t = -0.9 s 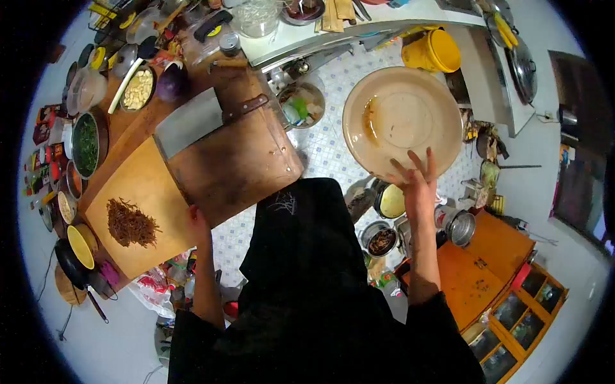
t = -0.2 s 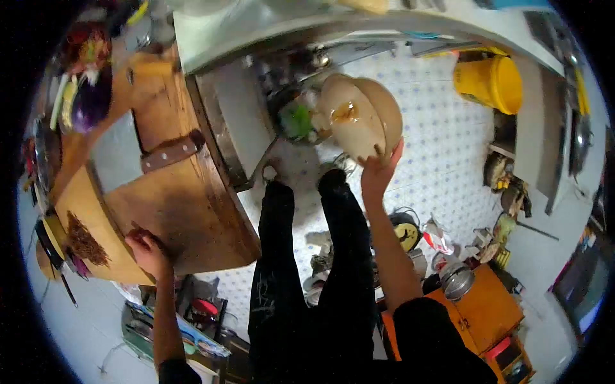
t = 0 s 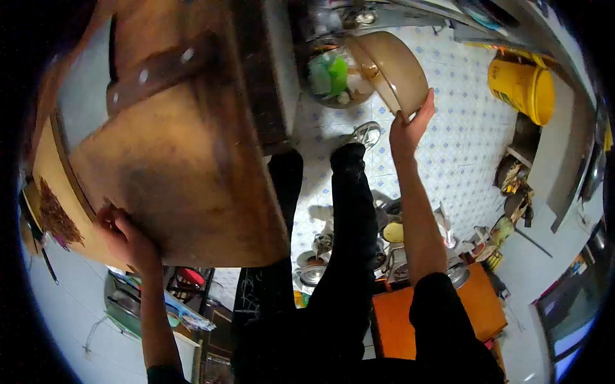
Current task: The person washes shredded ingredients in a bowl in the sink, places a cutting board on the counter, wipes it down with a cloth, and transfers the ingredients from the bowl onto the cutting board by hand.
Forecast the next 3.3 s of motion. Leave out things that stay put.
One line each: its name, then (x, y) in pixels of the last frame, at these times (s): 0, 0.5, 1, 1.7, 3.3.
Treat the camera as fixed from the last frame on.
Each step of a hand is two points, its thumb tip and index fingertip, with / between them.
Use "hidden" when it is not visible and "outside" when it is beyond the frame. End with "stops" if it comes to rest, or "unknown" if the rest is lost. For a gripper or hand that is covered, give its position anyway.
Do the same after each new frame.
large translucent beige bowl: (388, 74) (397, 95) hidden hidden hidden
right hand: (405, 111)/(429, 88) (395, 134)/(426, 125) outside unknown

